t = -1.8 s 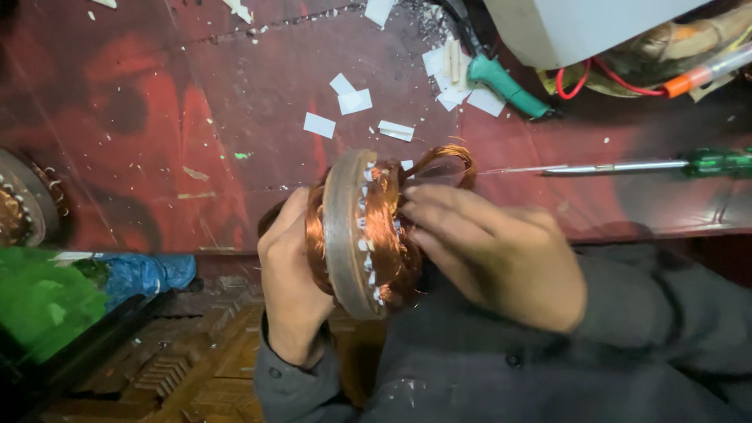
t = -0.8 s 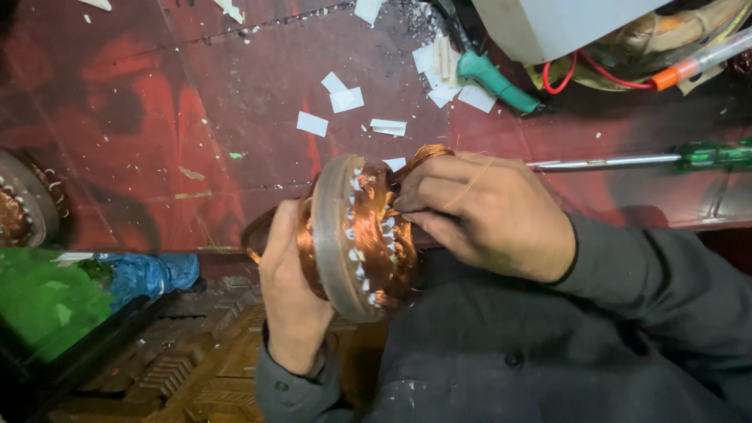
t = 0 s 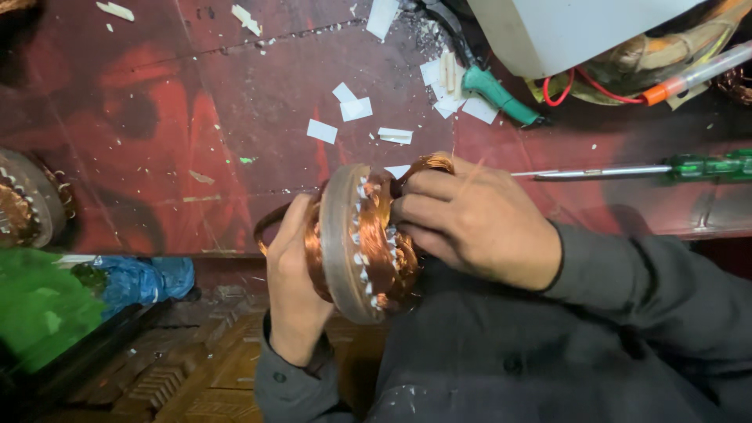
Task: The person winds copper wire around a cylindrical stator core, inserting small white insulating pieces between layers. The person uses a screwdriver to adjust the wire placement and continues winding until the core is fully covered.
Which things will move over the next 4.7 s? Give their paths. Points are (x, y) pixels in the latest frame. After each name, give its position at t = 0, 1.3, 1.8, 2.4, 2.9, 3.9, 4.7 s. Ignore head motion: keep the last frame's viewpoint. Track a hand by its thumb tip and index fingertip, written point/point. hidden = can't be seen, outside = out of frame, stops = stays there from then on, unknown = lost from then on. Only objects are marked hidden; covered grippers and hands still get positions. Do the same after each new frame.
stator core with copper windings: (355, 242) (355, 240) (375, 234) (364, 240) (348, 226) (349, 225) (365, 236)
long copper wire coil loop: (411, 174) (408, 185) (322, 195) (319, 197) (299, 195) (300, 188) (314, 193)
left hand: (359, 240)/(344, 204) (353, 241)/(340, 201) (367, 235)/(357, 203) (357, 239)/(353, 210) (353, 232)/(331, 203) (337, 235)/(320, 211) (343, 253)/(331, 241)
right hand: (404, 236)/(399, 214) (430, 234)/(396, 219) (451, 239)/(420, 215) (450, 225)/(413, 211) (437, 234)/(397, 206) (435, 228)/(393, 208) (435, 236)/(413, 216)

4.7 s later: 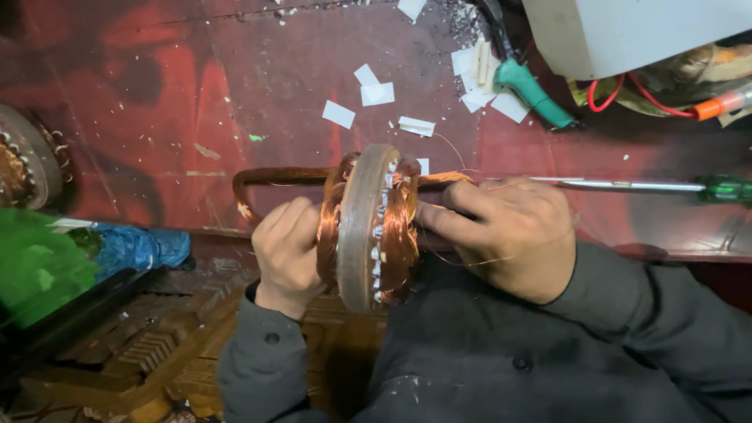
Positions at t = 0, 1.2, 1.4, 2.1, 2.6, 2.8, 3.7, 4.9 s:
left hand: (343, 242)/(333, 228) (350, 241)/(335, 232) (342, 227)/(325, 211) (349, 234)/(339, 225) (296, 218)/(296, 199) (290, 204)/(285, 193) (381, 249)/(371, 221) (392, 258)/(376, 221)
right hand: (441, 234)/(420, 212) (458, 239)/(417, 215) (450, 228)/(409, 204) (461, 241)/(422, 211) (470, 242)/(429, 214) (472, 241)/(429, 212) (560, 165)/(531, 146) (398, 96)/(367, 72)

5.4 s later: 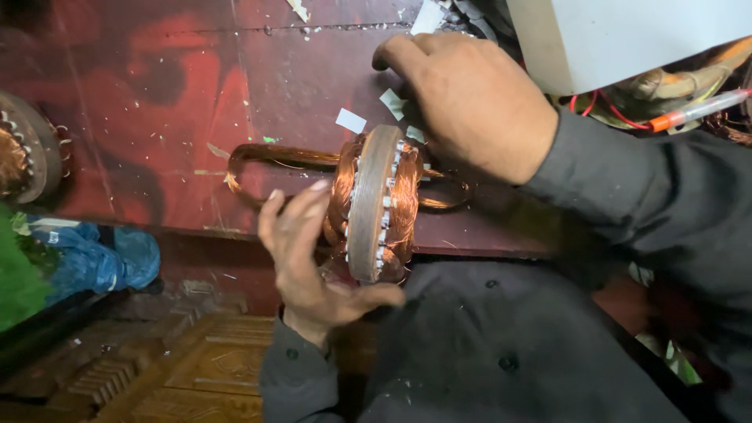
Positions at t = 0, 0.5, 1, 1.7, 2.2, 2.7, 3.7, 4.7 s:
stator core with copper windings: (376, 204) (393, 174) (393, 174) (393, 174) (398, 217) (388, 212) (370, 210) (360, 220)
long copper wire coil loop: (323, 161) (323, 161) (323, 161) (323, 161) (323, 161) (295, 173) (425, 162) (317, 167)
small white insulating piece: (471, 145) (600, 207) (487, 241) (462, 251) (421, 224) hidden hidden hidden
left hand: (406, 292)/(317, 204) (327, 283)/(342, 239) (460, 271)/(483, 244) (423, 244)/(448, 234) (422, 254)/(397, 175) (398, 231)/(381, 166) (297, 227)/(310, 171) (350, 217)/(341, 187)
right hand: (411, 105)/(387, 66) (601, 199)/(603, 174) (513, 242)/(517, 213) (477, 266)/(482, 242) (444, 244)/(437, 222) (419, 209)/(418, 192) (419, 216)/(413, 193) (413, 225)/(408, 196)

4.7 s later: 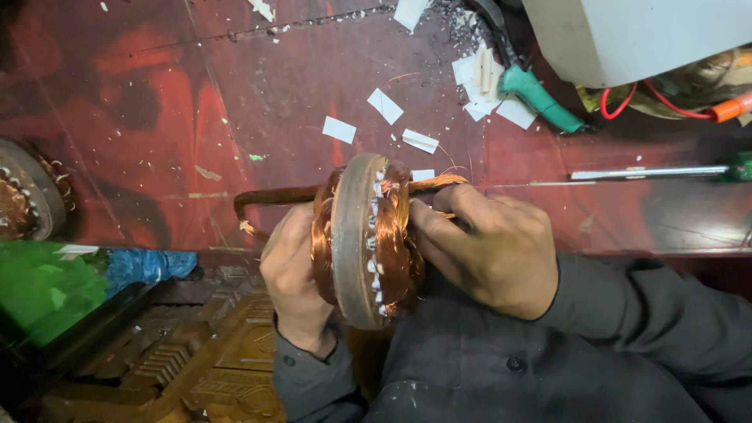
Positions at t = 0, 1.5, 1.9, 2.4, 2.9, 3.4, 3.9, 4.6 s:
long copper wire coil loop: (308, 195) (292, 209) (295, 207) (295, 210) (301, 207) (299, 207) (296, 199) (303, 197)
left hand: (354, 237)/(341, 207) (345, 255)/(316, 222) (354, 243)/(334, 223) (355, 244)/(343, 227) (354, 250)/(346, 241) (357, 244)/(344, 227) (334, 259)/(330, 238) (346, 331)/(291, 244)
right hand: (423, 239)/(414, 210) (413, 237)/(404, 215) (413, 223)/(407, 208) (417, 222)/(411, 210) (421, 226)/(414, 209) (419, 229)/(412, 212) (416, 235)/(410, 210) (413, 239)/(404, 214)

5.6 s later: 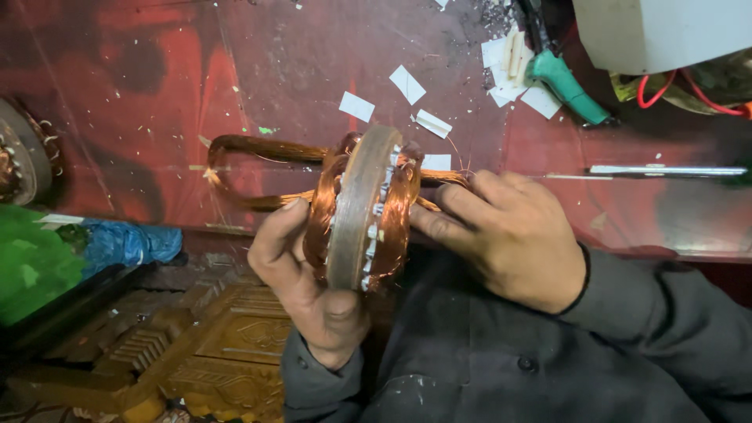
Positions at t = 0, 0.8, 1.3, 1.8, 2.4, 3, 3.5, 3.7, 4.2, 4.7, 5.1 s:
stator core with copper windings: (362, 209) (354, 213) (391, 210) (444, 205) (430, 221) (425, 223) (421, 225) (419, 228) (407, 231) (414, 228) (417, 225)
long copper wire coil loop: (311, 154) (302, 158) (323, 171) (365, 193) (351, 197) (337, 205) (324, 216) (319, 219) (325, 206) (276, 223) (279, 208)
left hand: (340, 304)/(291, 211) (322, 301)/(275, 191) (341, 266)/(314, 189) (404, 277)/(381, 248) (380, 251)/(378, 220) (362, 252)/(336, 216) (336, 250)/(312, 221) (323, 252)/(301, 226) (324, 229)/(256, 196) (414, 196)/(389, 114) (407, 188)/(388, 117)
right hand: (455, 242)/(409, 206) (453, 248)/(400, 211) (483, 282)/(439, 246) (447, 315)/(485, 211) (438, 325)/(464, 250) (426, 320)/(454, 250) (415, 319)/(466, 232) (412, 318)/(459, 241) (401, 326)/(432, 254) (418, 331)/(439, 253) (427, 330)/(446, 249)

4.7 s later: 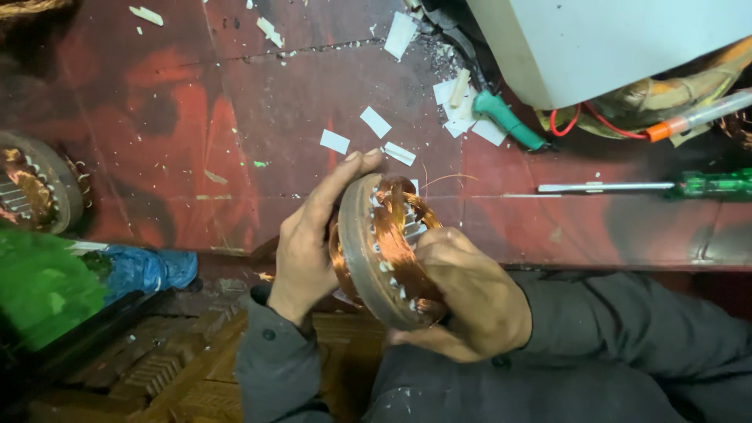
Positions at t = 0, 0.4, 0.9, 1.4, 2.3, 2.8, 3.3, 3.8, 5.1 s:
stator core with copper windings: (385, 250) (390, 247) (388, 249) (389, 254) (388, 248) (391, 249) (393, 248) (385, 248) (445, 220)
long copper wire coil loop: (266, 250) (269, 238) (268, 236) (269, 242) (266, 242) (261, 249) (269, 239) (268, 252) (302, 206)
left hand: (386, 223)/(356, 156) (382, 216)/(359, 157) (371, 209)/(356, 161) (390, 219)/(373, 159) (382, 221)/(381, 162) (382, 224)/(380, 157) (384, 220)/(383, 169) (376, 211)/(378, 163) (372, 258)/(373, 226)
right hand: (395, 344)/(408, 271) (404, 343)/(413, 267) (394, 336)/(409, 277) (423, 365)/(419, 271) (477, 361)/(469, 335) (430, 227)/(424, 174) (430, 207)/(421, 189) (425, 220)/(427, 195) (472, 234)/(455, 206)

